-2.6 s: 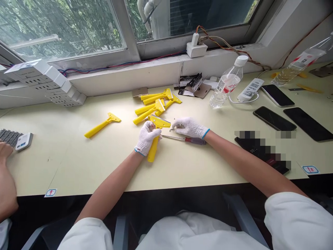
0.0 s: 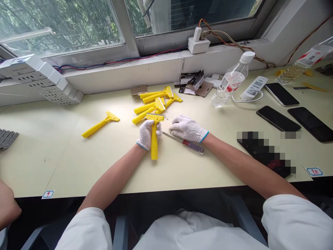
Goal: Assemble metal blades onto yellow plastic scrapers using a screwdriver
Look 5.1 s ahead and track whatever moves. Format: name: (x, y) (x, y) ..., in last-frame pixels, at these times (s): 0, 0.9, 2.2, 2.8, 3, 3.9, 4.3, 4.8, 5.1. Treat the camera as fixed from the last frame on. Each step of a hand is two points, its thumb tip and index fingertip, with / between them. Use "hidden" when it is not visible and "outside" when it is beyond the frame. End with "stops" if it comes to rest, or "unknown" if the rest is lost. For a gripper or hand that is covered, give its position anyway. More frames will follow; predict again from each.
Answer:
yellow plastic scraper with blade: (155, 135) (158, 136) (159, 136) (162, 140) (162, 140) (162, 141) (163, 141) (163, 141) (165, 139)
left hand: (155, 120)/(157, 120) (161, 122)/(164, 124) (164, 123)/(164, 124) (171, 130)/(170, 130) (171, 130)/(170, 130) (172, 133)/(172, 133) (174, 134)/(172, 134) (173, 133)/(172, 131) (171, 130)/(164, 117)
right hand: (171, 131)/(169, 131) (172, 121)/(174, 115) (171, 125)/(173, 119) (174, 128)/(175, 128) (173, 128)/(172, 129) (174, 131)/(175, 128) (174, 132)/(177, 131) (173, 131)/(179, 132) (175, 128)/(183, 131)

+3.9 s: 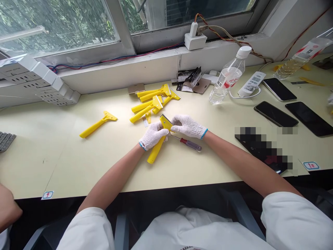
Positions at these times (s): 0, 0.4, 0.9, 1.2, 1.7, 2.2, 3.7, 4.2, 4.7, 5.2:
yellow plastic scraper with blade: (160, 140) (161, 140) (161, 140) (163, 137) (166, 127) (168, 127) (157, 130) stops
small metal screw: hidden hidden hidden hidden hidden hidden hidden hidden (173, 132) (171, 122)
left hand: (170, 131)/(170, 131) (171, 132)/(170, 132) (171, 131)/(170, 130) (168, 128)/(162, 115) (166, 138)/(172, 124) (164, 136)/(174, 126) (161, 123)/(160, 113) stops
right hand: (172, 129)/(173, 126) (172, 130)/(175, 129) (171, 129)/(177, 130) (173, 126)/(181, 128) (172, 125)/(181, 128) (176, 119)/(181, 127) (170, 131)/(170, 132) (177, 132)/(175, 132) (176, 131)/(176, 133) (178, 127)/(174, 128)

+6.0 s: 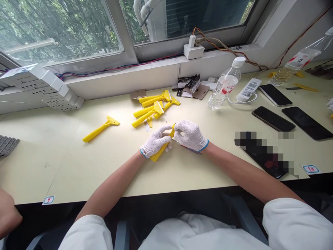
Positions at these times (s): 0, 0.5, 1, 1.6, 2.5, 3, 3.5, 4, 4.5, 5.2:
right hand: (178, 130)/(175, 131) (172, 131)/(168, 130) (174, 131)/(172, 132) (169, 133)/(170, 127) (175, 130)/(173, 133) (175, 130)/(173, 131) (176, 129)/(173, 129) stops

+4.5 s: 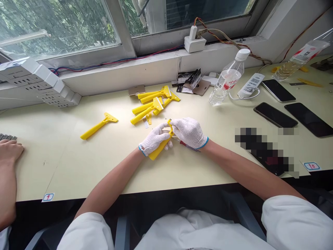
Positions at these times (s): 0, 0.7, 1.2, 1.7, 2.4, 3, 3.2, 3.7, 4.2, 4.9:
yellow plastic scraper with blade: (163, 143) (163, 143) (164, 144) (164, 143) (164, 144) (164, 143) (164, 143) (164, 143) (163, 141) (153, 127)
left hand: (173, 135)/(173, 128) (172, 135)/(173, 127) (173, 135)/(174, 127) (173, 135)/(174, 128) (173, 136)/(173, 128) (173, 137)/(175, 130) (173, 138)/(175, 130) (173, 138)/(174, 131) (172, 137)/(173, 128) (156, 122)/(155, 111)
right hand: (175, 126)/(172, 124) (175, 126)/(172, 125) (174, 126)/(172, 126) (175, 126)/(172, 126) (175, 126)/(173, 121) (175, 130)/(173, 126) (175, 130)/(173, 126) (175, 130)/(172, 127) (173, 128)/(172, 127) (176, 119)/(175, 121)

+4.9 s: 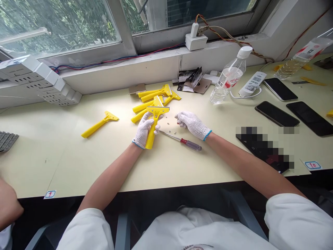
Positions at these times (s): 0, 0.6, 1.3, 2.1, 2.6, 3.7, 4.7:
yellow plastic scraper with blade: (153, 126) (154, 126) (154, 126) (158, 130) stops
screwdriver with red and purple handle: (183, 141) (176, 139) (181, 137) (190, 132) (190, 132) (186, 126) hidden
left hand: (157, 121)/(155, 110) (156, 120)/(155, 108) (158, 121)/(156, 109) (163, 124)/(160, 116) (164, 126)/(161, 117) (161, 128)/(162, 118) (160, 128)/(162, 119)
right hand: (177, 117)/(175, 120) (173, 142)/(176, 139) (185, 141)/(186, 139) (179, 130)/(181, 131) (178, 127)/(180, 132) (179, 126)/(181, 128) unknown

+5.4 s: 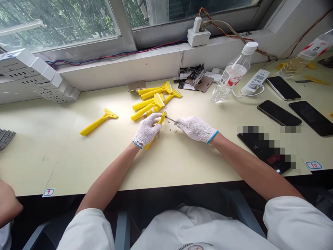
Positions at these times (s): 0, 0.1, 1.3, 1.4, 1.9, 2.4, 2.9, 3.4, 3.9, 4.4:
screwdriver with red and purple handle: (186, 126) (186, 126) (187, 126) (187, 126) (187, 126) (188, 126) (187, 125) (187, 126) (187, 126) (194, 127)

